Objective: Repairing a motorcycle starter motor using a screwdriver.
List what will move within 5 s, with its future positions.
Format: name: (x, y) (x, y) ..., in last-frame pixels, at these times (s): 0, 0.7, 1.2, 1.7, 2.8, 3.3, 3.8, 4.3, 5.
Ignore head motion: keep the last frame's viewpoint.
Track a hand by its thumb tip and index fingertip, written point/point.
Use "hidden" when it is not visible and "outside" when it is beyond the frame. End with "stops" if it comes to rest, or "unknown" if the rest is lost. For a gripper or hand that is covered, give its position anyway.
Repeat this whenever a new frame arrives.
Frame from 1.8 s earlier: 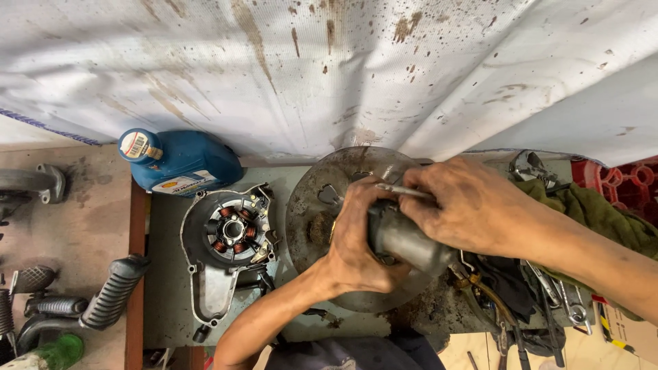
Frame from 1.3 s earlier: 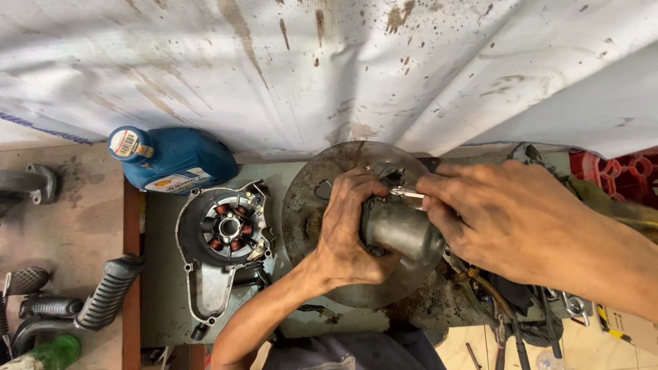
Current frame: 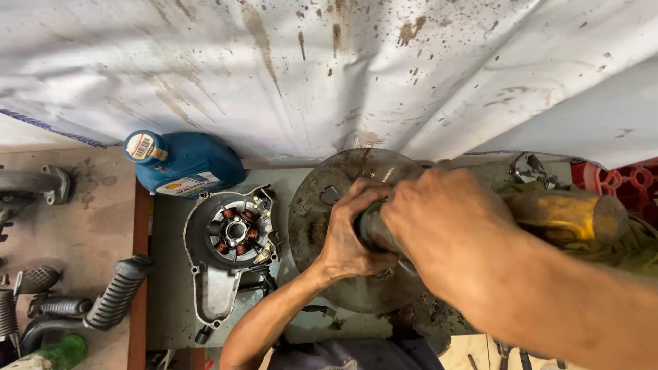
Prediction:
grey metal starter motor: (375, 226) (388, 222) (399, 217) (398, 220) (389, 215) (385, 215) (390, 214) stops
yellow-handled screwdriver: (529, 211) (477, 196) (504, 187) (516, 209) (515, 165) (514, 197) (510, 195) (526, 208) (525, 220)
left hand: (392, 257)/(393, 194) (392, 248)/(384, 194) (405, 244)/(387, 178) (402, 246)/(387, 175) (395, 243)/(374, 168) (394, 242)/(373, 171) (401, 242)/(377, 173) (398, 244)/(370, 160) (392, 243)/(360, 150)
right hand: (431, 243)/(437, 234) (425, 205)/(474, 164) (449, 202)/(502, 164) (459, 216)/(487, 171) (414, 189)/(463, 141) (416, 199)/(474, 141) (409, 193)/(438, 186) (421, 202)/(451, 177) (416, 206)/(466, 167)

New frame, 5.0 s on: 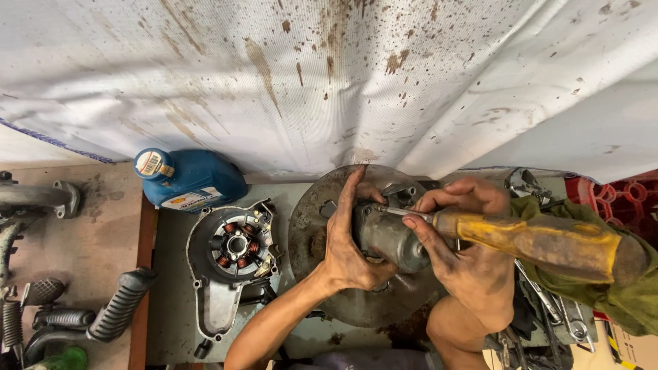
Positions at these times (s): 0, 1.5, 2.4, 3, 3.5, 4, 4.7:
right hand: (410, 221)/(455, 185) (419, 223)/(463, 180) (424, 223)/(468, 189) (424, 222)/(453, 194) (419, 219)/(443, 211) (439, 227)/(471, 186) (414, 215)/(470, 177)

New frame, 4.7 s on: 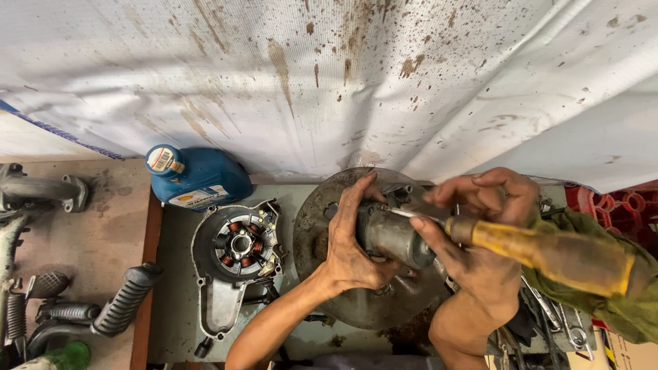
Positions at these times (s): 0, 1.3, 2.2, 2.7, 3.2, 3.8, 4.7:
grey metal starter motor: (391, 230) (392, 231) (389, 229) (391, 232) (392, 231) (374, 239) (402, 244)
yellow-handled screwdriver: (519, 245) (521, 233) (516, 216) (518, 216) (534, 222) (543, 243) (530, 272)
left hand: (393, 256)/(369, 175) (396, 259)/(376, 178) (390, 254)/(376, 189) (406, 260)/(373, 197) (401, 260)/(374, 197) (383, 273)/(362, 206) (399, 269)/(389, 205)
right hand: (420, 217)/(476, 180) (428, 222)/(483, 173) (424, 215)/(466, 177) (423, 215)/(434, 192) (449, 218)/(466, 207) (466, 234)/(486, 220) (439, 237)/(475, 235)

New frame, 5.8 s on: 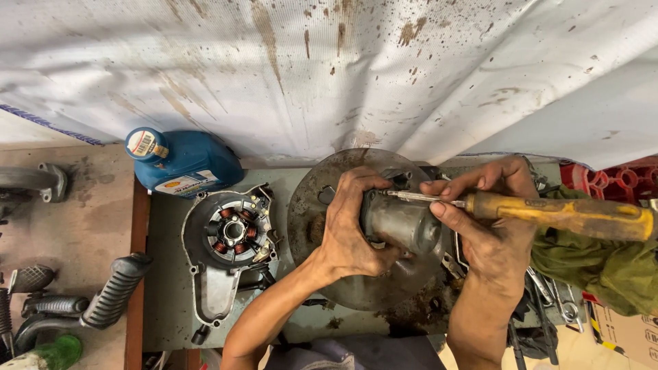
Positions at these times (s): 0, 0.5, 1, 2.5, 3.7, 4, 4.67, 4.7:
grey metal starter motor: (396, 218) (397, 222) (397, 226) (394, 235) (367, 231) (385, 216) (363, 211) (360, 209)
yellow-handled screwdriver: (522, 210) (523, 231) (531, 243) (458, 219) (443, 184) (449, 165) (381, 160) (396, 159)
left hand: (394, 245)/(385, 183) (391, 248)/(388, 190) (391, 254)/(390, 193) (379, 265)/(386, 188) (364, 258)/(340, 213) (374, 261)/(342, 171) (333, 186)/(374, 199) (329, 187)/(371, 198)
right hand: (438, 205)/(482, 188) (443, 219)/(493, 201) (463, 229)/(502, 210) (433, 234)/(422, 216) (415, 201)/(391, 176) (418, 184)/(415, 176) (370, 187)/(372, 172) (381, 184)/(382, 177)

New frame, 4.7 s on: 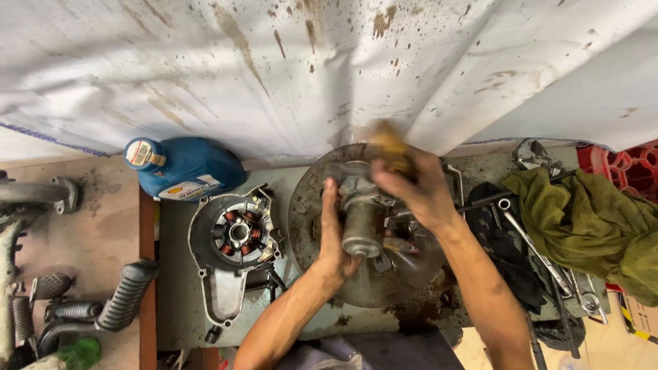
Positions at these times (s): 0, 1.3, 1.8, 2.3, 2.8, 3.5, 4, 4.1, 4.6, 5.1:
grey metal starter motor: (361, 208) (344, 199) (350, 200) (345, 192) (351, 195) (353, 192) (352, 192) (349, 193) (334, 196) (335, 194)
yellow-handled screwdriver: (394, 156) (422, 218) (433, 217) (436, 270) (422, 269) (434, 258) (448, 252) (447, 252) (412, 229) (400, 224)
left hand: (328, 187)/(373, 196) (297, 182)/(344, 170) (304, 179)/(349, 167) (303, 180)/(358, 179) (308, 182)/(359, 179) (292, 196)/(332, 168) (288, 186)/(340, 170) (286, 186)/(339, 172) (269, 192)/(314, 172) (272, 189)/(321, 171)
right hand: (379, 182)/(380, 175) (427, 241)/(438, 212) (432, 231)/(430, 210) (425, 297)/(439, 285) (408, 292)/(425, 277) (422, 281)/(438, 253) (473, 294)/(486, 254) (468, 296)/(488, 256) (428, 258)/(430, 229) (411, 256)/(423, 217)

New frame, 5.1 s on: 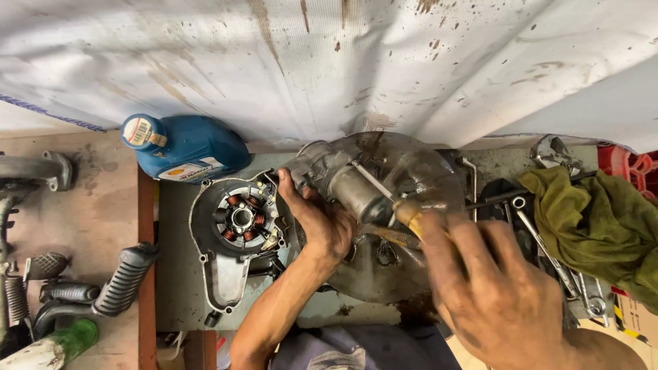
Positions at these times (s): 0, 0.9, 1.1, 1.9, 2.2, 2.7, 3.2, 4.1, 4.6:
yellow-handled screwdriver: (417, 220) (429, 229) (421, 228) (423, 226) (431, 228) (428, 230) (427, 229) (441, 228) (442, 233)
left hand: (279, 174)/(330, 157) (283, 172)/(329, 156) (281, 172)/(329, 158) (277, 170)/(325, 156) (280, 171)/(329, 157) (282, 170)/(327, 152) (277, 169)/(326, 152) (287, 166)/(330, 154) (291, 166)/(338, 152)
right hand: (427, 254)/(443, 214) (436, 260)/(454, 224) (440, 274)/(426, 234) (442, 271)/(431, 242) (447, 258)/(453, 219) (445, 265)/(442, 221) (439, 264)/(448, 216) (460, 267)/(451, 229) (464, 264)/(463, 220)

